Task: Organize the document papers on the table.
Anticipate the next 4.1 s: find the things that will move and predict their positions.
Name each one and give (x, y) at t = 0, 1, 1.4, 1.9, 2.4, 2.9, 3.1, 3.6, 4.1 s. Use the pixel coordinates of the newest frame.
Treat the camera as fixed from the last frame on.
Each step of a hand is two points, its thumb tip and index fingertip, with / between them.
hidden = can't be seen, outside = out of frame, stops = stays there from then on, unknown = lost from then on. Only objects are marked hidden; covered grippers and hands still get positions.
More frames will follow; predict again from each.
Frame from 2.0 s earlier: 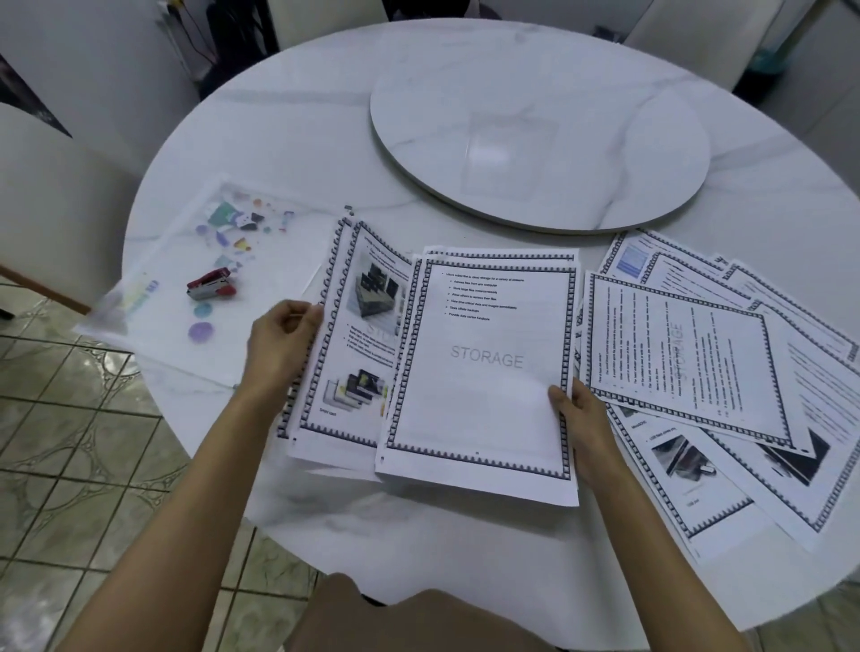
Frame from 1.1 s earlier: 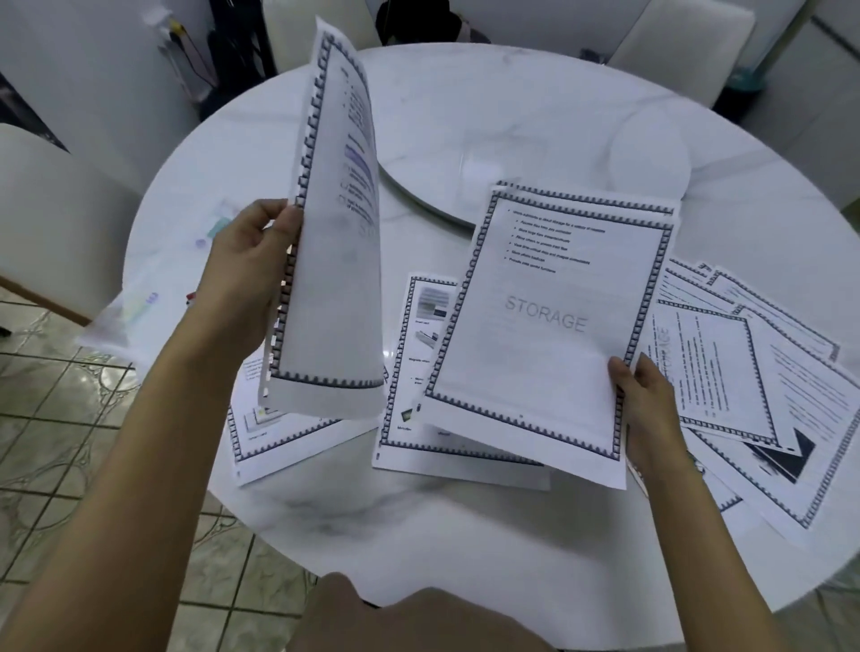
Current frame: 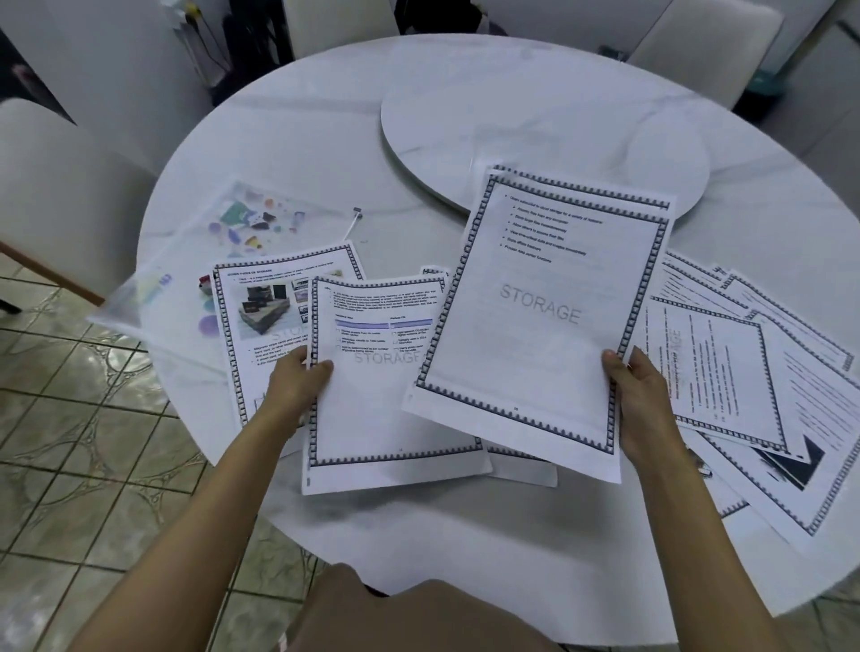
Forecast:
paper stack with bulleted STORAGE page: (540, 320) (476, 373) (533, 350) (520, 343) (487, 324) (465, 312) (455, 299) (420, 258) (395, 271)
sheet with colourful card pictures: (275, 329) (275, 329) (275, 329) (275, 329) (275, 329) (296, 340) (289, 326) (246, 217) hidden
left hand: (329, 364)/(330, 355) (431, 328)/(437, 313) (518, 280)/(532, 266) (452, 335)/(455, 316) (235, 355)/(231, 348) (249, 341)/(249, 340) (244, 317)/(253, 308) (218, 214)/(229, 212) (282, 243)/(301, 254)
right hand: (603, 351)/(597, 337) (536, 374)/(529, 377) (547, 371)/(549, 380) (594, 342)/(584, 344) (555, 322)/(562, 349) (508, 303)/(535, 342) (501, 298)/(519, 338) (481, 273)/(475, 273) (484, 282)/(474, 289)

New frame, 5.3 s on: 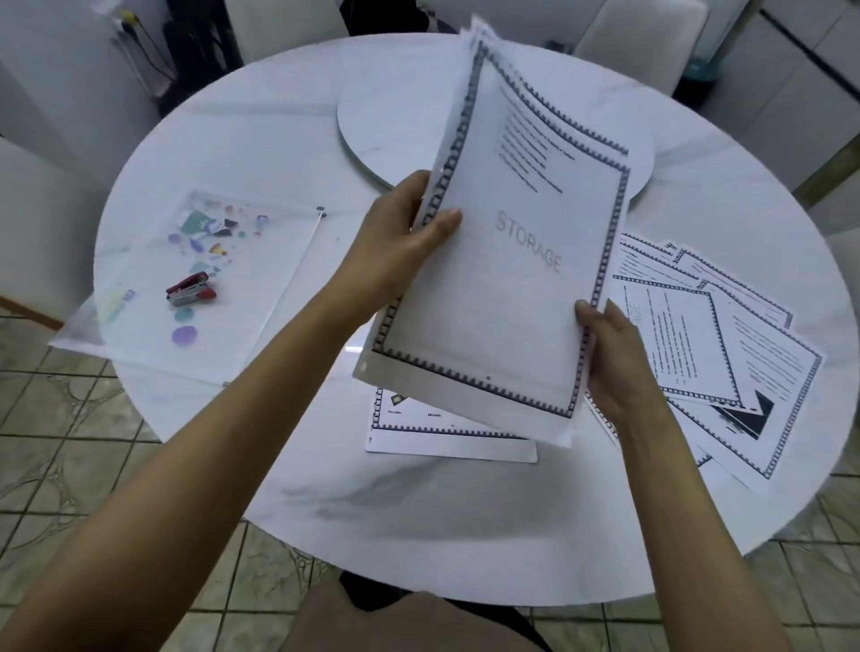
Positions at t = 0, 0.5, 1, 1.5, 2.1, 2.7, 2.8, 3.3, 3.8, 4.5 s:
paper stack with bulleted STORAGE page: (504, 249) (530, 290) (533, 310) (541, 313) (553, 298) (562, 247) (558, 239) (487, 246) (524, 226) (582, 227)
sheet with card reader pictures: (437, 419) (437, 419) (437, 419) (437, 360) (438, 328) stops
sheet with two server photos: hidden hidden hidden (397, 399) (323, 280) (294, 238) (316, 258) (351, 353) (349, 301) (308, 355)
left hand: (460, 204)/(463, 190) (408, 347)/(410, 339) (402, 353)/(373, 343) (420, 347)/(412, 343) (291, 261)/(303, 253) (232, 234)/(251, 221) (241, 256)/(259, 249) (294, 338)/(303, 329) (280, 303)/(291, 290) (238, 331)/(233, 319)
right hand: (572, 306)/(560, 292) (602, 310)/(597, 311) (598, 320)/(593, 321) (606, 322)/(599, 322) (616, 312)/(610, 318) (626, 276)/(621, 273) (622, 270)/(617, 264) (558, 269)/(553, 262) (588, 254)/(584, 252) (659, 258)/(650, 260)

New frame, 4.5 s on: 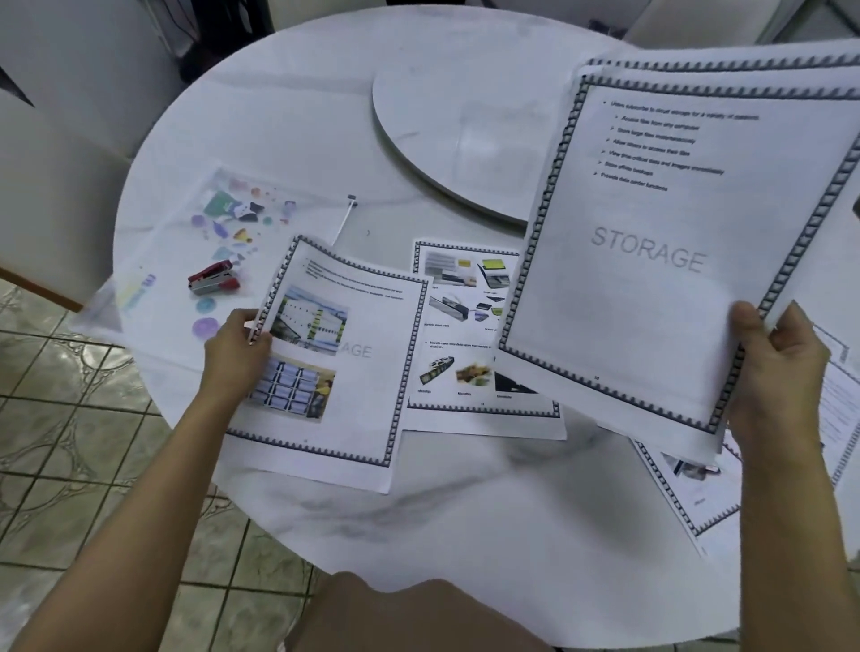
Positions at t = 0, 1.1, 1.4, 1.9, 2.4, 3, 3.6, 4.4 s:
paper stack with bulleted STORAGE page: (658, 253) (645, 274) (657, 281) (681, 276) (566, 322) (497, 383) (501, 295) (437, 277)
sheet with card reader pictures: (470, 336) (470, 336) (470, 336) (476, 326) (424, 343) hidden hidden hidden
sheet with two server photos: (333, 356) (284, 342) stops
left hand: (264, 330)/(259, 315) (418, 319)/(390, 309) (440, 324)/(390, 304) (426, 314)/(419, 315) (422, 326)/(431, 319) (433, 359)/(438, 348) (430, 276)/(422, 262) (348, 318)/(345, 306)
right hand: (752, 300)/(736, 297) (715, 306)/(710, 305) (724, 311)/(724, 303) (756, 307)/(734, 299) (641, 336)/(626, 334) (558, 388)/(554, 400) (565, 314)/(563, 314) (514, 323)/(508, 341)

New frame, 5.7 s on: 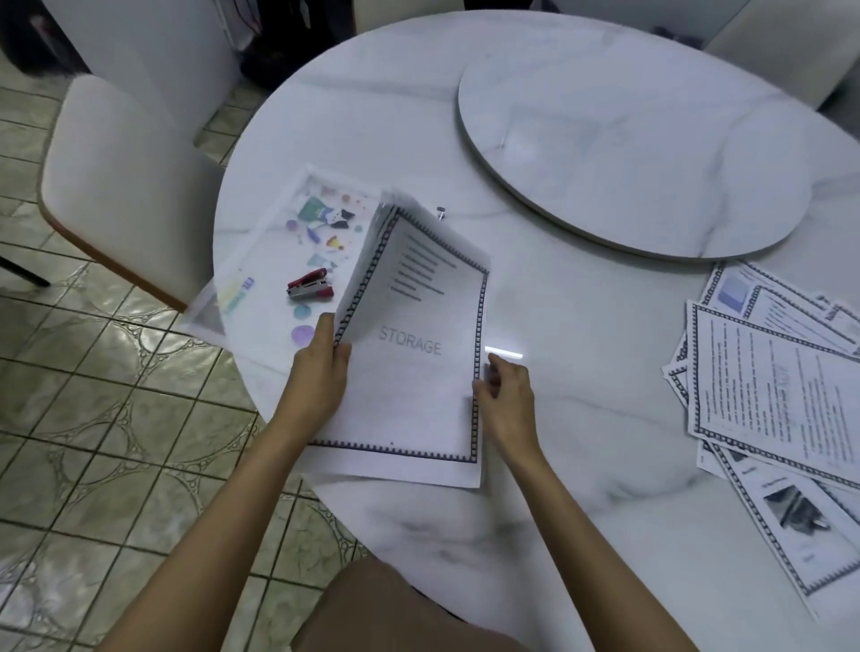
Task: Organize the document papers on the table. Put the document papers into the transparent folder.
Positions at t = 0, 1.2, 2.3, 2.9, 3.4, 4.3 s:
paper stack with bulleted STORAGE page: (407, 347) (530, 312) (479, 358) stops
sheet full of listed text: (786, 401) (786, 401) (786, 401) (786, 401) (802, 402) (820, 385)
left hand: (344, 338)/(337, 321) (450, 346)/(444, 323) (467, 375)/(475, 358) (672, 419)/(670, 396) (718, 421)/(694, 396) (773, 364)/(773, 361)
right hand: (479, 380)/(484, 357) (609, 367)/(600, 380) (640, 404)/(640, 386) outside/(851, 414) outside outside

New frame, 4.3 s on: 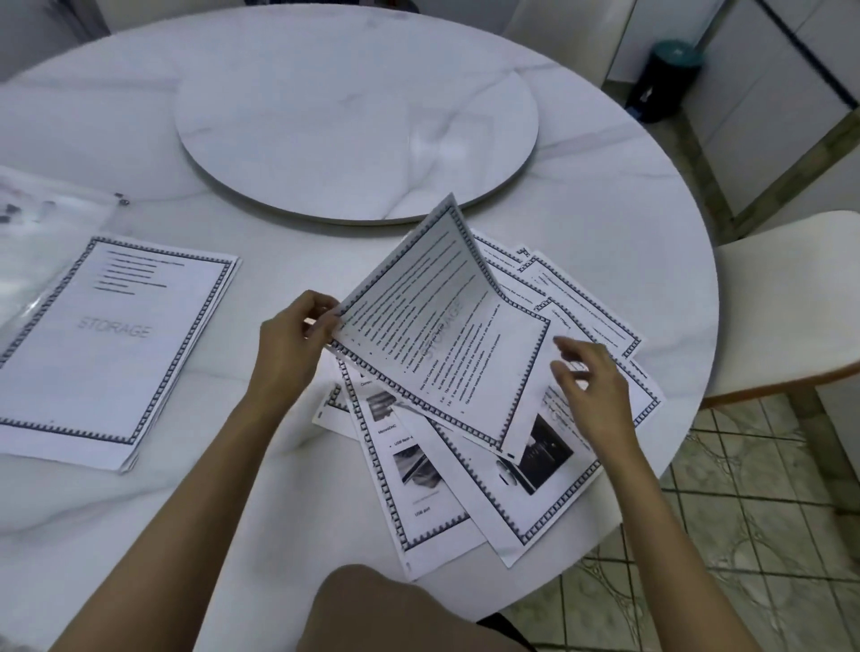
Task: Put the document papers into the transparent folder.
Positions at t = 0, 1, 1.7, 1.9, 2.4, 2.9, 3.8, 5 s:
sheet full of listed text: (441, 329) (448, 334) (410, 361) (429, 353) (635, 327) (713, 366) (644, 352) (352, 347)
text sheet with dark monitor picture: (537, 437) (537, 437) (537, 437) (537, 437) (537, 437) (528, 424) (458, 359) (315, 352)
left hand: (334, 309)/(339, 307) (308, 294)/(315, 277) (336, 355)/(343, 342) (333, 339)/(347, 339) (440, 361)/(440, 347) (496, 382)/(477, 340) (388, 336)/(393, 341) (103, 372)/(110, 347)
right hand: (555, 361)/(551, 335) (529, 322)/(519, 320) (493, 351)/(481, 347) (512, 341)/(502, 339) (714, 345)/(709, 334) (795, 395)/(789, 382) (726, 382)/(719, 371) (457, 358)/(443, 358)

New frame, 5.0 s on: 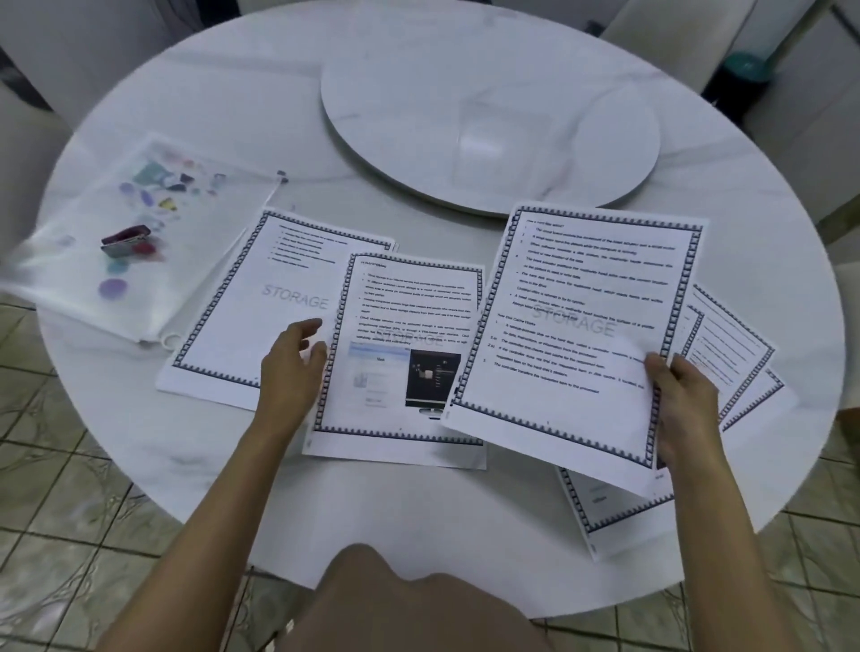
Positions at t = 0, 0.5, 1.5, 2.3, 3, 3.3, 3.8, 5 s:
sheet full of listed text: (578, 333) (452, 346) (402, 368) (369, 343) stops
sheet with memory card pictures: (611, 508) (611, 508) (601, 412) (628, 394) (579, 359) (496, 370) (438, 370) (549, 358)
sheet half filled with text: (688, 329) (688, 329) (688, 329) (688, 329) (688, 329) (688, 329) (688, 329) (638, 346)
left hand: (319, 338)/(318, 315) (385, 346)/(372, 329) (329, 349)/(312, 334) (405, 352)/(389, 331) (473, 351)/(473, 343) (411, 365)/(402, 347) (355, 361)/(333, 337) (556, 319)/(546, 331)
right hand: (648, 352)/(639, 351) (530, 346)/(519, 343) (647, 400)/(682, 388) (677, 373)/(670, 388) (619, 347)/(608, 348) (567, 356)/(552, 357) (653, 375)/(649, 366) (684, 376)/(674, 366)

